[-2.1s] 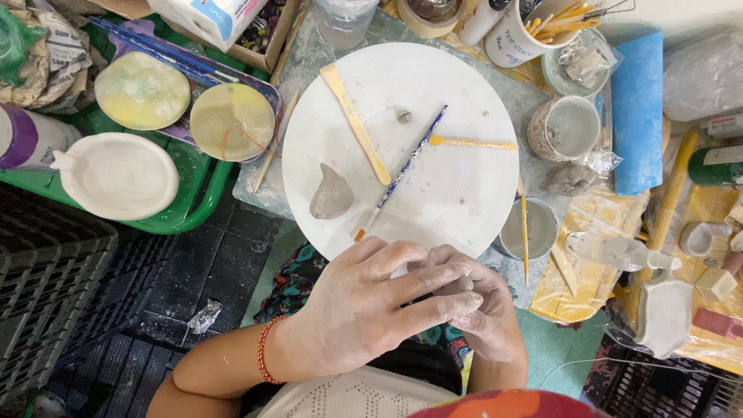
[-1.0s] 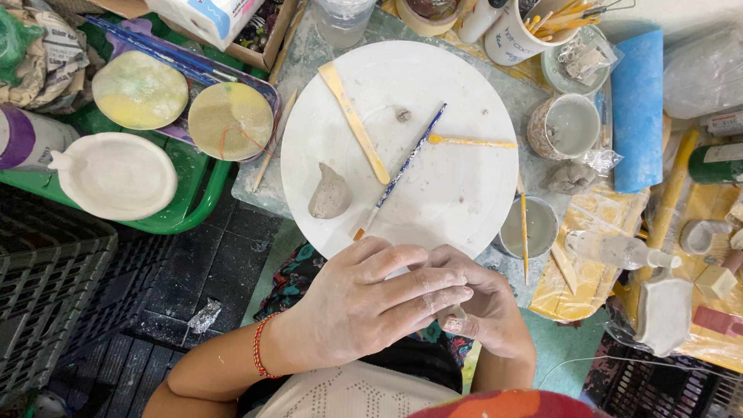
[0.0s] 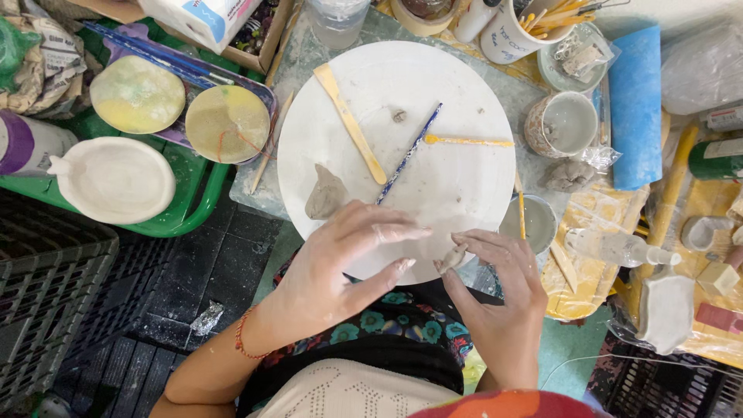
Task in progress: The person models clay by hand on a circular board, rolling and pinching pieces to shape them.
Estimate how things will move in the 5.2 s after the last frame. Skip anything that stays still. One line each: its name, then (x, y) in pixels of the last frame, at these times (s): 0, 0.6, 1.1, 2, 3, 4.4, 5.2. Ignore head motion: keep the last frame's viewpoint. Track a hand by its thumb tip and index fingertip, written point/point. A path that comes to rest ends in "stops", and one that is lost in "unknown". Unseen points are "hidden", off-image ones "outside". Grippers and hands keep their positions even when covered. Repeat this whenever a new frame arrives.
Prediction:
small clay star: (453, 258) (439, 237) (438, 237) (445, 236) (446, 237) (442, 241) (441, 248)
left hand: (404, 269)/(419, 233) (410, 254)/(415, 231) (404, 246)/(414, 227) (409, 242)/(417, 229) (427, 258)/(424, 240) (440, 267)/(435, 229) (431, 261)/(432, 239)
right hand: (446, 272)/(465, 246) (443, 265)/(457, 225) (446, 255)/(450, 226) (450, 252)/(452, 225) (466, 253)/(476, 231) (462, 265)/(462, 239) (457, 274)/(463, 248)

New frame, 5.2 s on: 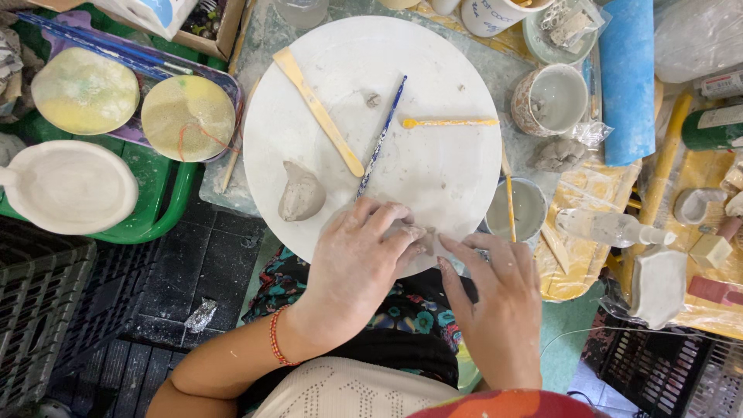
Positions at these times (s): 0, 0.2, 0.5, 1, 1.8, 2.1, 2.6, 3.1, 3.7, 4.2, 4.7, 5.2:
small clay star: (424, 242) (419, 242) (417, 240) (416, 238) (414, 237) (411, 234) (437, 249) (445, 249) (458, 265) (459, 268) (452, 260) (452, 261)
left hand: (415, 254)/(415, 231) (406, 241)/(423, 215) (401, 224)/(414, 197) (396, 226)/(409, 201) (398, 226)/(413, 203) (399, 228)/(414, 204) (434, 279)/(420, 250) (432, 263)/(423, 245) (438, 277)/(426, 248) (434, 275)/(446, 251) (435, 268)/(448, 239) (438, 266)/(456, 238)
right hand: (443, 266)/(448, 239) (460, 263)/(475, 266) (439, 261)/(452, 247) (417, 256)/(435, 229) (420, 260)/(434, 240) (412, 257)/(428, 237) (436, 261)/(455, 248) (459, 268)/(467, 246) (451, 277)/(461, 259) (462, 280)/(462, 262) (456, 278)/(464, 266) (458, 276)/(475, 272)

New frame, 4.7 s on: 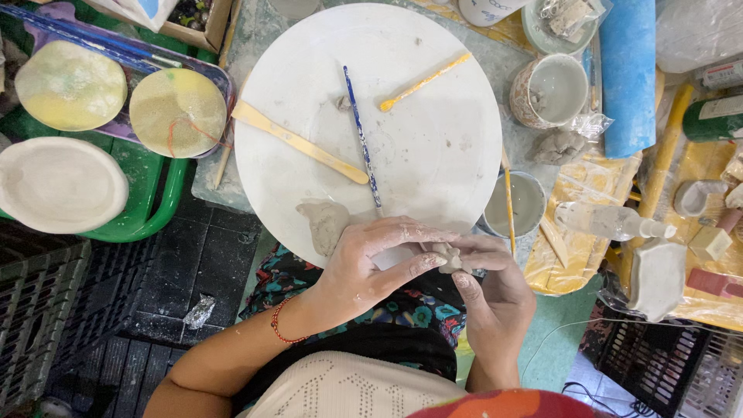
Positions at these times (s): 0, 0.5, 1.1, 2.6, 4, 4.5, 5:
small clay star: (448, 257) (449, 257) (449, 255) (454, 251) (461, 253) (370, 222) (250, 48)
left hand: (432, 265)/(444, 235) (435, 262)/(453, 234) (439, 266)/(455, 234) (438, 263)/(445, 233) (441, 267)/(451, 221) (368, 226)/(327, 111) (277, 59)/outside
right hand: (454, 274)/(462, 262) (456, 272)/(472, 268) (461, 259)/(473, 255) (467, 289)/(470, 259) (480, 282)/(500, 257) (444, 259)/(460, 238) (409, 249)/(425, 227)

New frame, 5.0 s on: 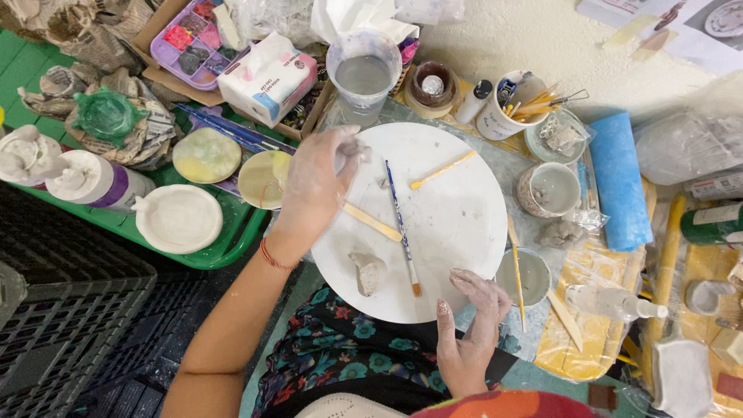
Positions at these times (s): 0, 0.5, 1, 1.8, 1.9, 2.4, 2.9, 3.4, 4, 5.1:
small clay star: (358, 151) (363, 153) (334, 193) stops
larger gray clay lump: (368, 272) (368, 272) (368, 272) (392, 280) (392, 281) (402, 280) (405, 280) (427, 286) (452, 303) hidden
left hand: (360, 158)/(357, 126) (385, 195)/(386, 182) (372, 203)/(372, 190) (369, 296)/(388, 266) (366, 299)/(387, 269) (373, 285)/(397, 268) (389, 287)/(396, 270) (404, 282)/(414, 243) (451, 256)/(446, 278) (437, 254)/(460, 214)
right hand: (440, 302)/(454, 283) (435, 300)/(447, 282) (391, 312)/(417, 276) (392, 307)/(400, 263) (392, 309)/(399, 263) (405, 301)/(406, 261) (402, 302)/(432, 262) (413, 301)/(436, 274) (441, 292)/(445, 283) (462, 276)/(470, 191)

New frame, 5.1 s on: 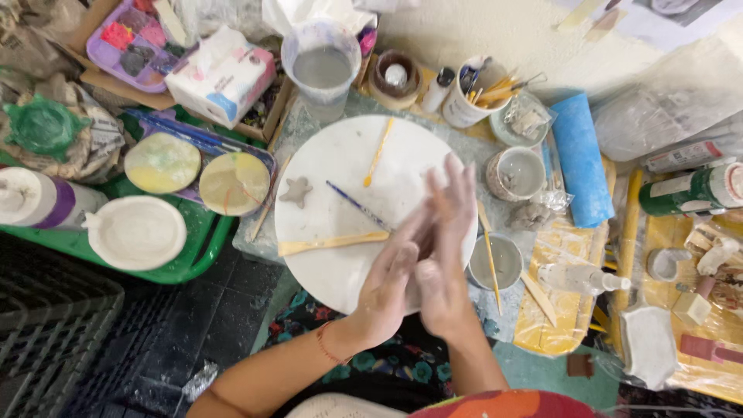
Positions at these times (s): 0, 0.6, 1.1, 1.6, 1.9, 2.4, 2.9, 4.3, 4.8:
larger gray clay lump: hidden hidden (427, 302) (441, 289) (424, 270) (430, 290) (434, 305) (429, 278) (426, 276)
left hand: (408, 247)/(429, 205) (378, 228)/(439, 193) (328, 263)/(398, 202) (409, 246)/(462, 239) (421, 237)/(427, 258) (432, 260)/(426, 287) (436, 274)/(466, 273) (448, 266)/(451, 230) (443, 262)/(445, 231)
right hand: (431, 267)/(434, 181) (373, 291)/(377, 229) (495, 256)/(434, 296) (465, 319)/(442, 265) (571, 331)/(521, 276) (455, 308)/(473, 259) (444, 325)/(428, 265) (437, 303)/(458, 287) (440, 300)/(455, 284)

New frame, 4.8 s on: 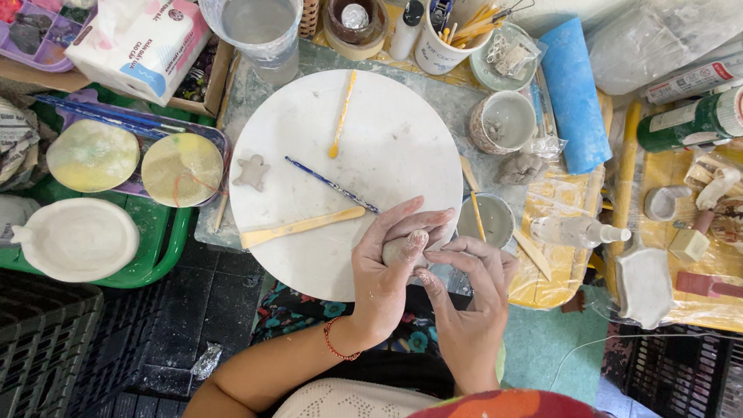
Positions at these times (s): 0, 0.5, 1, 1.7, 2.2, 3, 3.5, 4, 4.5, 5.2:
larger gray clay lump: (402, 252) (405, 253) (414, 258) (422, 260) (432, 288) (458, 295) (454, 300) (448, 297) (435, 281) (418, 178)
small gray clay piece: hidden hidden hidden hidden hidden hidden hidden hidden (482, 293) (487, 264)
left hand: (419, 236)/(421, 199) (428, 240)/(432, 205) (434, 246)/(444, 203) (430, 235)/(445, 201) (434, 275)/(466, 207) (461, 328)/(433, 288) (455, 324)/(447, 304) (449, 299)/(454, 305) (440, 296)/(437, 282) (424, 194)/(386, 186)
right hand: (419, 276)/(435, 258) (425, 273)/(433, 255) (429, 276)/(442, 264) (440, 275)/(453, 253) (434, 295)/(435, 253) (453, 321)/(466, 265) (461, 315)/(452, 277) (489, 305)/(452, 283) (501, 286)/(470, 292) (507, 269)/(484, 242)

